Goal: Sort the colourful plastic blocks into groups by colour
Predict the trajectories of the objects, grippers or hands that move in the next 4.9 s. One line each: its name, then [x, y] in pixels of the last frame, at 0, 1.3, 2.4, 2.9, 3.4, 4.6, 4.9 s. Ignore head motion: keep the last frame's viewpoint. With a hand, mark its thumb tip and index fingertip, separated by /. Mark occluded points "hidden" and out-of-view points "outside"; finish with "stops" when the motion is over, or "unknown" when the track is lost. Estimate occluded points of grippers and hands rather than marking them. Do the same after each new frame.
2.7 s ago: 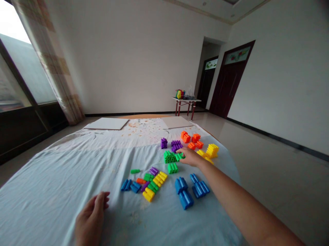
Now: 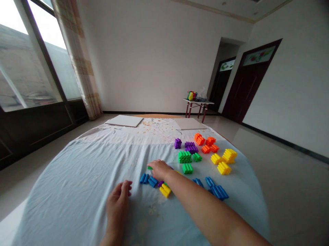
green double block: hidden [162, 186] [190, 159] [188, 167] stops
right hand: [153, 171]/[147, 168] [161, 180]/[166, 179] [188, 161]/[190, 154] [184, 165]/[187, 159] [168, 186]/[164, 182] [164, 191]/[167, 185] [168, 194]/[165, 186]

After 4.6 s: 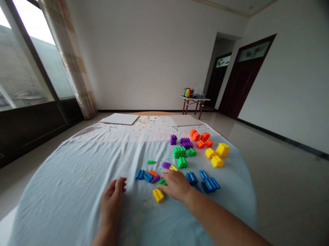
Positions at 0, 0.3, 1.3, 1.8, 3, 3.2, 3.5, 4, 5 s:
green double block: [161, 182] [163, 182] [164, 184] [169, 170] [182, 159] stops
right hand: [159, 185]/[162, 180] [162, 188]/[160, 181] [170, 178]/[168, 174] [171, 176]/[170, 170] [155, 164]/[153, 162] [151, 164]/[149, 162] [152, 166]/[148, 164] [153, 162]/[151, 160] [167, 158]/[165, 154]

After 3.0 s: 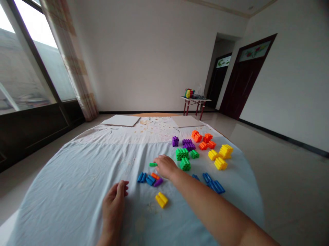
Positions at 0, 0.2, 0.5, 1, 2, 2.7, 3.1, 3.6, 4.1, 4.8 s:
purple double block: [168, 168] [168, 168] [168, 168] [168, 168] [168, 168] [167, 157] [186, 141] stops
right hand: [157, 167]/[154, 164] [152, 167]/[151, 164] [154, 168]/[150, 167] [154, 165]/[152, 162] [169, 161]/[166, 156] [167, 161]/[165, 156] [192, 142]/[193, 138] [185, 138]/[187, 137] [182, 133]/[182, 133] [137, 183]/[141, 177]

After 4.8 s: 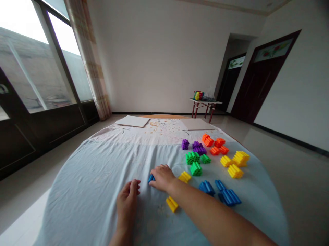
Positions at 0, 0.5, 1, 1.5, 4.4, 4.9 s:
blue double block: [152, 178] [179, 167] [221, 177] [220, 181] stops
yellow double block: [172, 204] [172, 204] [172, 204] [172, 204] [242, 150] [241, 150]
right hand: [149, 183]/[152, 177] [183, 175]/[175, 162] [226, 185]/[216, 173] unknown

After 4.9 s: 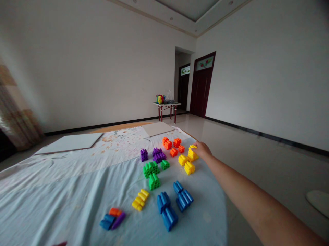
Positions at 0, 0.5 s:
right hand: [193, 148]/[193, 146] [166, 163]/[163, 160]

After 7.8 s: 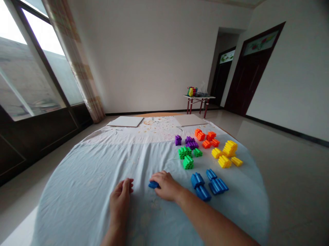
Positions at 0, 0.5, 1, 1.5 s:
blue double block: [154, 184] [151, 180] [214, 165] [211, 170]
right hand: [156, 189]/[150, 182] [154, 189]/[153, 178] [215, 168]/[213, 160] [212, 169]/[212, 164]

